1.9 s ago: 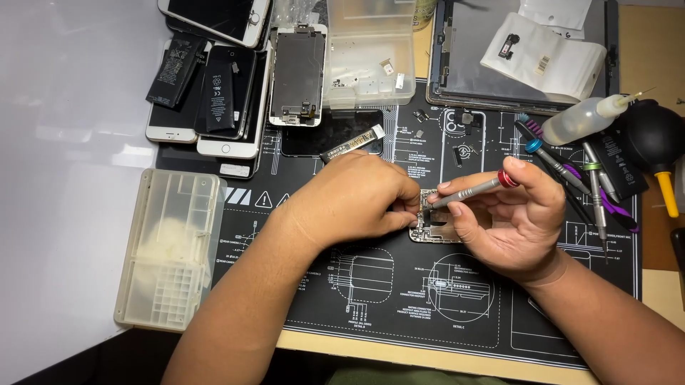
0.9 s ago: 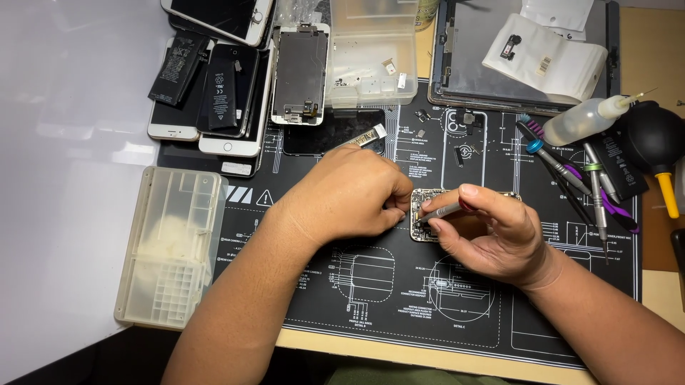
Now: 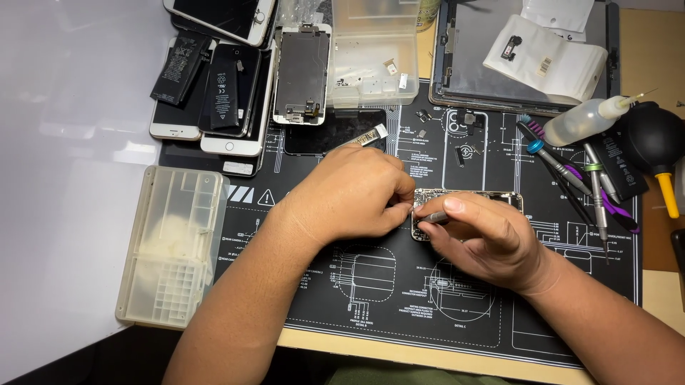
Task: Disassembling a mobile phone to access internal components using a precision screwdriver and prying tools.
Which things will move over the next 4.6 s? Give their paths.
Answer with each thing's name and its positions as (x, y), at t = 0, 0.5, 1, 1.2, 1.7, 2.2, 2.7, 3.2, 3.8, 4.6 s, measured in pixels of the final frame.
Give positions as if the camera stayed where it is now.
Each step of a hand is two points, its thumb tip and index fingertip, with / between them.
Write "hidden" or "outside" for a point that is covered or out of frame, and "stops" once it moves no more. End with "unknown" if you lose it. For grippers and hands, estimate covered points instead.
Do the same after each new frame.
red-capped precision screwdriver: (437, 216) (439, 217) (445, 212) (447, 209) (448, 208) (460, 198) (446, 210) (446, 212) (442, 219) (438, 222)
right hand: (424, 227)/(446, 204) (425, 232)/(454, 201) (430, 229)/(461, 191) (435, 224)/(460, 189) (436, 223)/(465, 181) (446, 219)/(486, 163) (435, 224)/(465, 183) (436, 226)/(464, 189) (430, 228)/(456, 202) (429, 232)/(449, 212)

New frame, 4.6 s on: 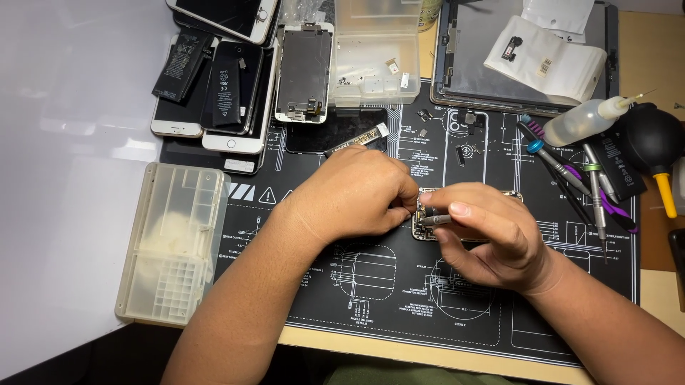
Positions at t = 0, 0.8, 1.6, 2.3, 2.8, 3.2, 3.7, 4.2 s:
red-capped precision screwdriver: (440, 219) (440, 217) (440, 216) (443, 235) (441, 233) stops
right hand: (431, 230)/(451, 209) (434, 227)/(456, 204) (431, 225)/(449, 203) (436, 231)/(425, 220) (434, 234)/(425, 228) stops

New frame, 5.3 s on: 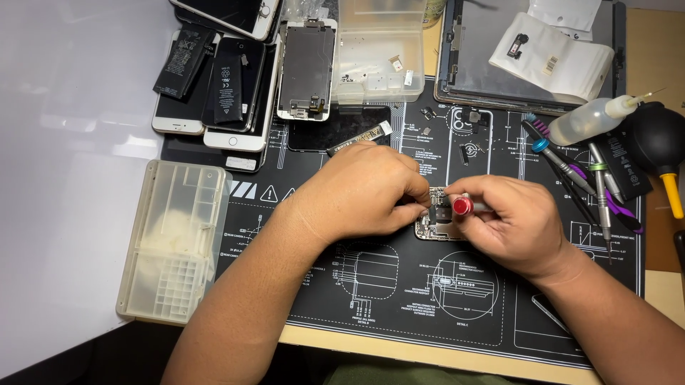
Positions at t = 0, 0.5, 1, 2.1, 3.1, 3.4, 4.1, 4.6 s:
red-capped precision screwdriver: (475, 206) (481, 194) (481, 195) (494, 193) (493, 194) (491, 195) (517, 194) (525, 180)
small dark phone component: hidden (448, 181) (453, 179) hidden hidden (383, 86) stops
left hand: (417, 210)/(421, 209) (439, 185)/(430, 183) (443, 178)/(441, 176) (364, 81)/(360, 96) (365, 84)/(363, 100) (365, 86)/(375, 77) (412, 136)/(414, 127) (422, 263)/(423, 188)
right hand: (451, 202)/(448, 194) (456, 189)/(458, 180) (453, 190)/(458, 184) (467, 184)/(464, 177) (465, 185)/(463, 178) (466, 185)/(461, 179) (498, 181)/(483, 177) (510, 165)/(494, 172)

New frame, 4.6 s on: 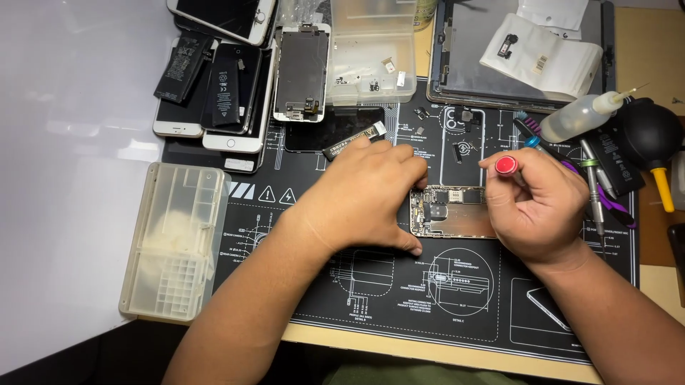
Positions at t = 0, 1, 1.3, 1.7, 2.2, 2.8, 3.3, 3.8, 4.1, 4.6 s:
red-capped precision screwdriver: (515, 175) (481, 180) (504, 166) (513, 163) (508, 175) (499, 181) stops
opened phone chassis: (463, 212) (458, 208) (458, 190) (458, 180) (452, 181) stops
phone logic board: (454, 197) (468, 182) (472, 177) (476, 174) (469, 177) (465, 180) stops
left hand: (417, 259)/(416, 186) (405, 208)/(443, 159) (413, 166)/(424, 144) (417, 144)/(416, 144) (419, 145)/(417, 142) (418, 143)/(422, 143) (420, 147)/(419, 146) (421, 147)/(420, 146) (419, 147)/(420, 144) (433, 145)/(425, 145)
right hand: (499, 161)/(485, 168) (472, 178)/(471, 189) (480, 164)/(476, 180) (488, 159)/(486, 180) (480, 168)/(483, 181) (474, 175)/(483, 187) (473, 183)/(487, 196) (474, 181)/(489, 196) (473, 178)/(484, 191) (474, 177)/(485, 190)

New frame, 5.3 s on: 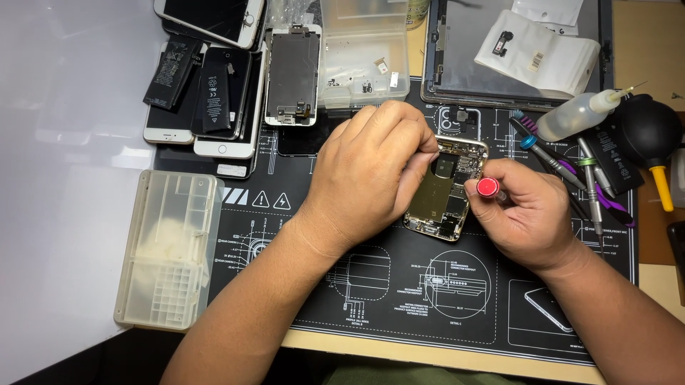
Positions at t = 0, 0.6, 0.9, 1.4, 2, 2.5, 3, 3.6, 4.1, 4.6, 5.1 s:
red-capped precision screwdriver: (497, 192) (494, 196) (499, 188) (490, 193) (487, 189) (480, 207) (479, 208) (478, 209) (476, 210) stops
opened phone chassis: (444, 189) (448, 188) (449, 188) (464, 231) (452, 245) (447, 243) stops
phone logic board: (460, 186) (463, 187) (463, 186) (455, 206) (447, 227) (443, 225) (451, 226) (450, 227) (450, 224) (446, 221) (442, 213)
left hand: (427, 154)/(423, 150) (432, 150)/(424, 152) (429, 152)/(422, 149) (441, 215)/(444, 180) (421, 214)/(405, 212) (414, 213)/(408, 205) (439, 233)/(426, 217) (438, 234)/(430, 210) (436, 231)/(432, 208) (437, 230)/(429, 211) (438, 225)/(427, 205)
right hand: (470, 184)/(485, 197) (467, 189)/(478, 192) (473, 178)/(479, 191) (465, 191)/(482, 216) (481, 190)/(474, 193) (481, 225)/(506, 226) (479, 222)/(510, 224) (481, 222)/(500, 226) (463, 234)/(491, 227) (463, 236)/(479, 223) (462, 228)/(470, 219)

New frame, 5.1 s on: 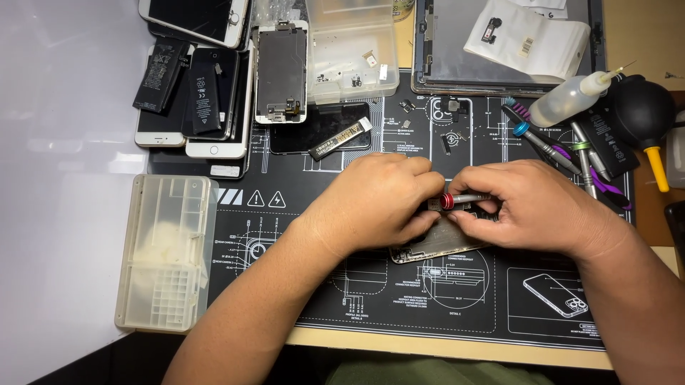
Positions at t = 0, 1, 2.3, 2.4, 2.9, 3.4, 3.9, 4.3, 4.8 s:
red-capped precision screwdriver: (467, 199) (493, 187) (513, 161) (514, 161) (514, 160) (511, 158) stops
phone logic board: (438, 204) (445, 161) (432, 168) (433, 166) (435, 162) (436, 167) (467, 159) (470, 161) (427, 180)
left hand: (434, 216)/(422, 197) (441, 164)/(432, 147) (445, 179)/(444, 157) (444, 180)/(444, 147) (444, 176)/(445, 137) (457, 167)/(446, 150) (454, 164)/(452, 154) (455, 155)/(449, 158) (433, 136)/(432, 128)
right hand: (458, 218)/(467, 208) (467, 191)/(472, 198) (480, 163)/(481, 171) (482, 162)/(481, 169) (485, 160)/(483, 167) (479, 161)/(486, 173) (476, 165)/(475, 170) (474, 166)/(472, 177) (475, 165)/(471, 170)

